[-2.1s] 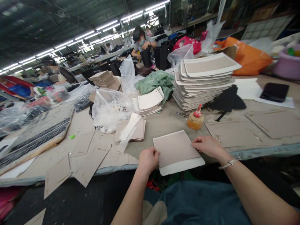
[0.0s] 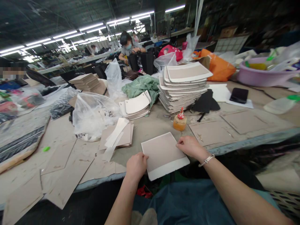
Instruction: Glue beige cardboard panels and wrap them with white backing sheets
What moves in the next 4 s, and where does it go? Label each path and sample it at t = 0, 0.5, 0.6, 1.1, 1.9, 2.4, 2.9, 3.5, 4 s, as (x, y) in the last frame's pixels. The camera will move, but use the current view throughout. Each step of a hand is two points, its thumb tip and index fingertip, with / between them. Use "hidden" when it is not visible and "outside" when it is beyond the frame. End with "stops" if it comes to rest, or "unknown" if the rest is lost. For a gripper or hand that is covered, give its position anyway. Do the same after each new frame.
glue bottle with red nozzle: (180, 122) (180, 122) (180, 122) (180, 122) (180, 122) (180, 122) (180, 121) (167, 144) (160, 152)
left hand: (147, 156)/(144, 161) (147, 157)/(145, 161) (147, 157)/(145, 161) (147, 157)/(144, 160) (146, 158)/(148, 150) (166, 176)/(162, 155) (164, 176)/(162, 155) (166, 179)/(161, 156) (167, 176)/(162, 156)
right hand: (179, 144)/(179, 146) (180, 145)/(179, 147) (180, 145)/(179, 147) (179, 144)/(180, 147) (163, 150)/(164, 136) (178, 133)/(182, 127) (174, 127)/(183, 116) (173, 148)/(170, 139) (169, 154)/(162, 147)

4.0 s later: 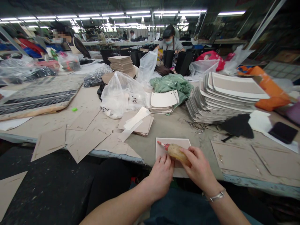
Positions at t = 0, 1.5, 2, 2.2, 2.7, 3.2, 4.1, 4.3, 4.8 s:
glue bottle with red nozzle: (177, 153) (177, 153) (196, 139) (202, 135) stops
thin white strip: (128, 132) (128, 132) (128, 132) (128, 132) (128, 130) (181, 178) (179, 142) stops
left hand: (175, 179)/(176, 158) (175, 181)/(176, 160) (174, 165)/(171, 158) (153, 140)/(152, 135) (126, 133)/(121, 129) (166, 179)/(164, 182) (165, 141)/(162, 141) (164, 143)/(162, 134) (173, 171)/(170, 161)

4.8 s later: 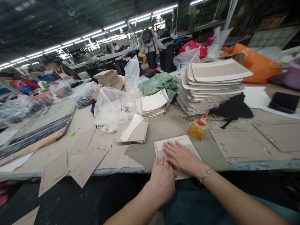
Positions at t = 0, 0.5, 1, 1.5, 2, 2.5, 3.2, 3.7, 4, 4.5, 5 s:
beige cardboard panel: (176, 155) (176, 155) (176, 155) (176, 155) (176, 155) (176, 155) (177, 157) (178, 160) (169, 153) (194, 111) (219, 70)
white backing sheet: (181, 174) (181, 174) (181, 174) (181, 174) (181, 174) (181, 174) (182, 174) (182, 177) (176, 171) (201, 123) (224, 79)
thin white strip: (172, 143) (172, 143) (172, 143) (172, 143) (172, 143) (172, 143) (173, 143) (174, 145) (165, 138) (191, 99) (214, 64)
left hand: (177, 174)/(172, 163) (176, 176)/(172, 165) (170, 164)/(168, 154) (175, 166)/(166, 149) (175, 167)/(166, 149) (173, 168)/(165, 150) (158, 146)/(150, 138) (158, 145)/(154, 139) (149, 141)/(147, 135) (147, 138)/(149, 137) (148, 139)/(152, 140)
right hand: (167, 159)/(163, 148) (165, 159)/(161, 148) (174, 154)/(173, 141) (178, 155)/(180, 142) (178, 155)/(179, 142) (178, 155)/(179, 142) (187, 146)/(189, 133) (193, 136)/(189, 140) (189, 146)/(187, 134) unknown

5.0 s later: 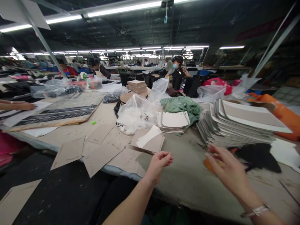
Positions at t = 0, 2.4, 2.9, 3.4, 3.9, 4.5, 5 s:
white backing sheet: (175, 119) (175, 119) (190, 175) (206, 194) stops
beige cardboard panel: hidden outside (121, 200) (180, 178) (192, 171) (185, 173) (185, 172)
left hand: (172, 155)/(172, 156) outside outside/(97, 164) (198, 209)/(185, 162) (170, 166)/(167, 168) (169, 168)/(166, 174) (166, 167)/(164, 173)

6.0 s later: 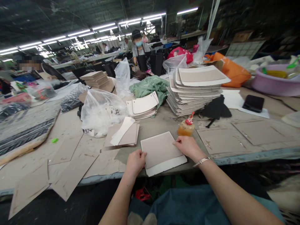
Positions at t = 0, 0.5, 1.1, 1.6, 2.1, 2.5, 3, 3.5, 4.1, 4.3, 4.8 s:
glue bottle with red nozzle: (186, 128) (186, 128) (186, 128) (186, 128) (186, 128) (186, 128) (186, 128) (186, 128) (183, 129) (176, 141) (163, 148)
left hand: (145, 153)/(144, 159) (145, 153)/(144, 158) (145, 153)/(143, 157) (146, 152)/(142, 157) (147, 152)/(142, 156) (147, 151)/(143, 157) (172, 169)/(161, 149) (173, 173)/(160, 150) (167, 174)/(165, 160) (168, 174)/(164, 160) (169, 174)/(165, 157)
right hand: (175, 142)/(176, 144) (175, 142)/(177, 145) (175, 142)/(177, 145) (175, 143)/(178, 145) (172, 143)/(173, 142) (154, 154)/(154, 141) (162, 148)/(163, 136) (190, 137)/(204, 127) (178, 136)/(186, 124) (177, 149)/(178, 134) (166, 151)/(164, 144)

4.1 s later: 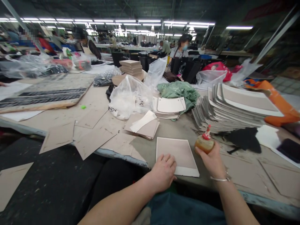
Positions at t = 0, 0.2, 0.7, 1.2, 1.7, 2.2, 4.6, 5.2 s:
glue bottle with red nozzle: (205, 144) (195, 152) (181, 152) (176, 152) (202, 156) (188, 155) (201, 146) (201, 146)
left hand: (178, 178)/(178, 164) (178, 178)/(177, 164) (179, 178)/(178, 161) (179, 178)/(180, 161) (178, 178)/(178, 164) (178, 178)/(178, 163) (57, 181)/(56, 173) (145, 124)/(144, 124)
right hand: (197, 148)/(210, 139) (194, 159)/(199, 146) (184, 157)/(184, 149) (180, 155)/(178, 149) (204, 159)/(206, 153) (195, 157)/(195, 151) (203, 159)/(205, 152) (204, 150)/(225, 142)

